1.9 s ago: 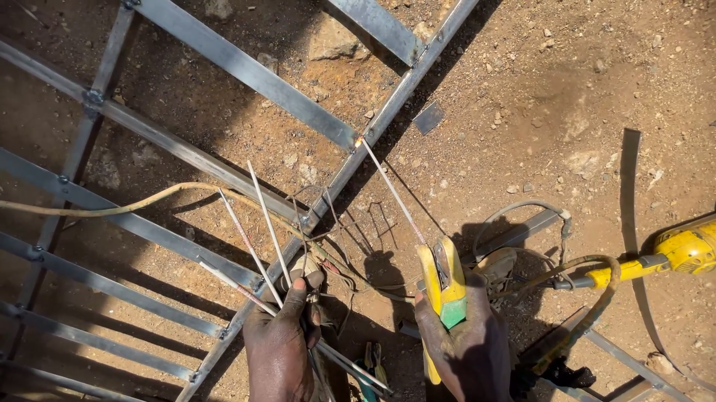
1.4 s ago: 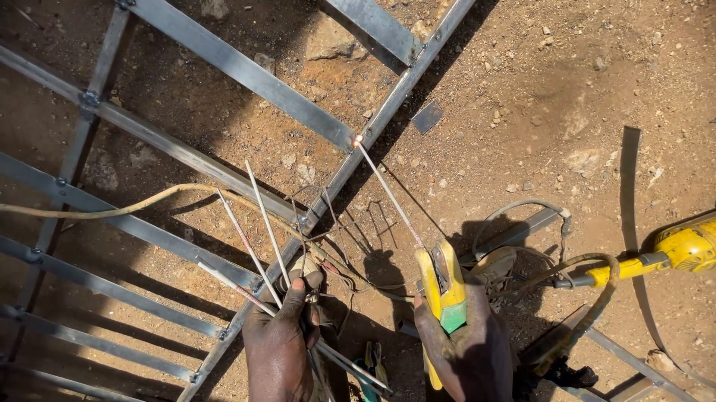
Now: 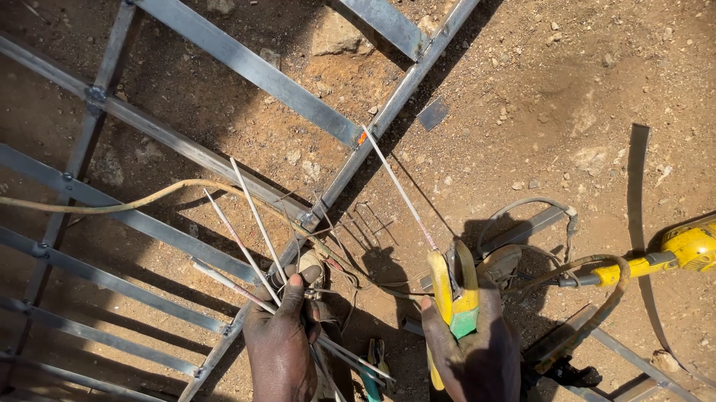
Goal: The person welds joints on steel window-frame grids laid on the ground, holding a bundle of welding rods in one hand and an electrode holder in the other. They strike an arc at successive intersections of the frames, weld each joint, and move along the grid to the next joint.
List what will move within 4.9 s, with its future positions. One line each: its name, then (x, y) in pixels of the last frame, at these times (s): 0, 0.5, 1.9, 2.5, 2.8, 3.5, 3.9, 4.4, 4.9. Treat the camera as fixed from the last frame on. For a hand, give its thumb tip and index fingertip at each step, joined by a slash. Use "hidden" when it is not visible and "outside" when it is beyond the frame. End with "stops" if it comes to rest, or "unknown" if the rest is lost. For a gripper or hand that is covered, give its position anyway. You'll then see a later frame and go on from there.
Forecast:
yellow and green electrode holder with electrode: (456, 306) (444, 305) (464, 302) (480, 306) (453, 301) (450, 298) stops
left hand: (296, 277)/(293, 274) (292, 274)/(287, 286) (295, 269)/(287, 283) (291, 270)/(284, 279) (292, 270)/(285, 277) (289, 274)/(286, 276) (292, 277)/(291, 278) (294, 275)/(293, 279) (293, 275)/(283, 292)
right hand: (424, 304)/(452, 289) (428, 301)/(447, 275) (447, 285)/(447, 291) (449, 291)/(459, 292) (445, 302)/(458, 300) (431, 303)/(453, 292) (425, 303)/(447, 285) (426, 299)/(448, 266) (423, 301)/(438, 276)

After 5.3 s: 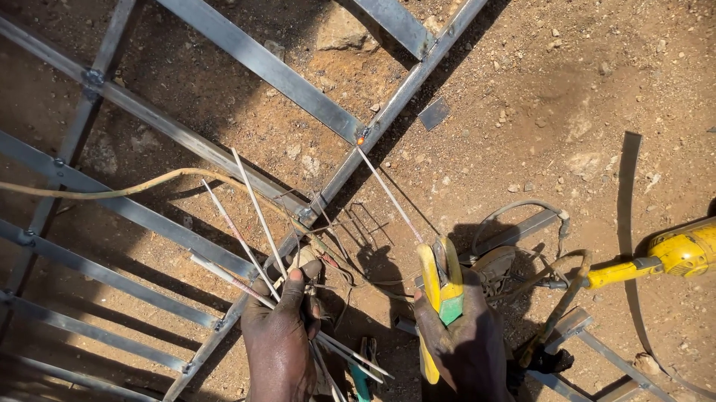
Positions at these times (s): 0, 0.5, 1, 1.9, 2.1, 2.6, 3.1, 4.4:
yellow and green electrode holder with electrode: (443, 296) (445, 296) (442, 295) (443, 293) (441, 292) (461, 288) (629, 234) (510, 212)
bundle of welding rods: (279, 295) (279, 295) (278, 295) (280, 294) (281, 293) (280, 287) (367, 271) (345, 203)
left hand: (296, 269)/(291, 278) (294, 270)/(291, 277) (295, 269)/(290, 277) (297, 268)/(291, 277) (300, 266)/(297, 270) (295, 259)/(297, 265) (394, 233)/(396, 224) (367, 174)/(366, 173)
right hand: (421, 300)/(438, 273) (420, 303)/(440, 272) (419, 304)/(439, 271) (418, 298)/(441, 265) (419, 297)/(443, 262) (432, 292)/(460, 259) (624, 231)/(622, 197) (487, 206)/(517, 200)

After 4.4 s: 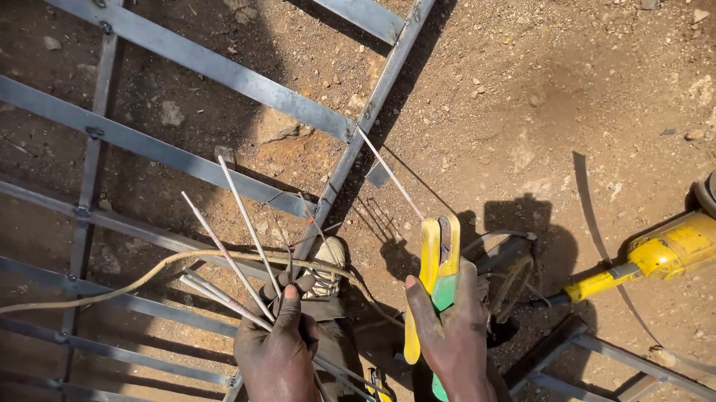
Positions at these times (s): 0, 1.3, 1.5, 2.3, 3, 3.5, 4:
left hand: (292, 284)/(294, 280) (295, 283)/(297, 279) (296, 284)/(301, 278) (300, 284)/(306, 276) (299, 285)/(308, 278) (299, 287)/(304, 280) (302, 287)/(313, 278)

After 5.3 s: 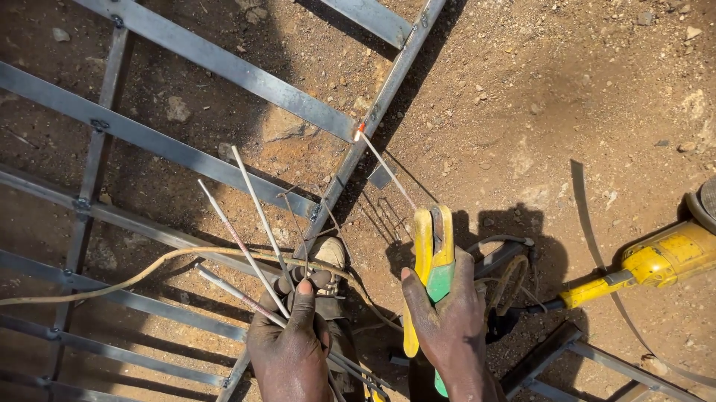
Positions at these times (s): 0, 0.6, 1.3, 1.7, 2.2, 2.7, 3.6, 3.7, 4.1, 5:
yellow and green electrode holder with electrode: (432, 272) (431, 273) (428, 272) (425, 272) (427, 273) (467, 252) (477, 155) (484, 152) (505, 156) (502, 159)
bundle of welding rods: (289, 313) (289, 313) (288, 313) (288, 313) (290, 312) (293, 288) (312, 220) (318, 212) (332, 186) (337, 124)
left hand: (305, 280)/(313, 273) (305, 280)/(307, 278) (305, 281)/(310, 275) (305, 279)/(308, 270) (308, 276)/(313, 268) (309, 256)/(317, 244) (325, 184)/(326, 173) (331, 184)/(347, 177) (342, 157)/(343, 165) (354, 101)/(348, 98)
right hand: (401, 273)/(434, 259) (404, 274)/(438, 257) (403, 273)/(433, 262) (401, 274)/(434, 258) (403, 272)/(434, 260) (437, 246)/(470, 229) (454, 153)/(506, 142) (463, 158)/(531, 132) (477, 153)/(509, 148) (474, 158)/(508, 145)

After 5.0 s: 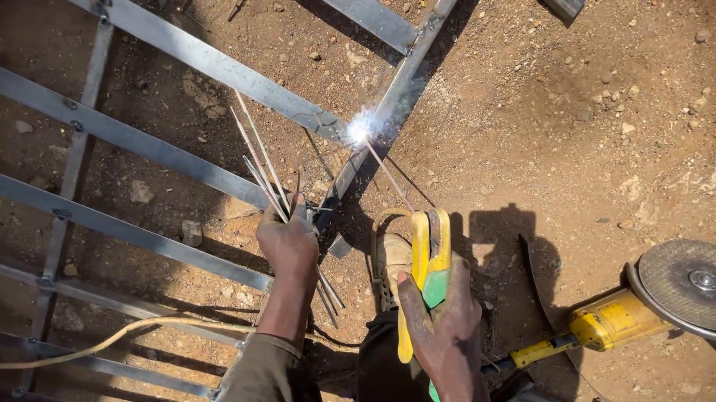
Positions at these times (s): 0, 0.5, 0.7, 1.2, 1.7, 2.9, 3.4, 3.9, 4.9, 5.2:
bundle of welding rods: (288, 221) (291, 214) (293, 213) (297, 213) (300, 208) (301, 209) stops
left hand: (303, 200)/(299, 194) (306, 191)/(306, 195) (307, 191)/(308, 196) (308, 189)/(309, 198) (308, 200)/(301, 197) (309, 206)/(294, 196) (309, 192)/(304, 199) (314, 188)/(316, 202) (309, 207)/(291, 191) (314, 195)/(307, 196)
right hand: (403, 277)/(437, 260) (404, 276)/(430, 266) (406, 278)/(442, 259) (403, 280)/(428, 272) (409, 277)/(456, 263) (400, 276)/(434, 258) (399, 272)/(437, 252) (398, 272)/(433, 256) stops

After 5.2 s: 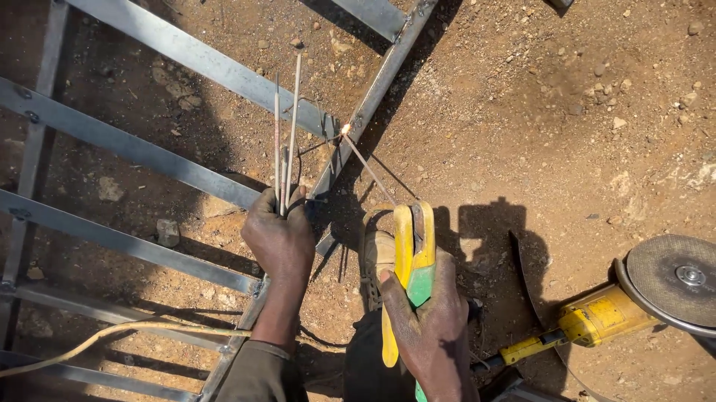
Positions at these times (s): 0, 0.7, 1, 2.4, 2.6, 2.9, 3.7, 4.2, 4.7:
left hand: (299, 192)/(291, 193) (299, 194)/(296, 199) (300, 206)/(275, 198) (298, 199)/(299, 211) (298, 199)/(299, 209) (298, 196)/(300, 212) (297, 200)/(287, 204) (300, 195)/(295, 207) (303, 211)/(277, 204)

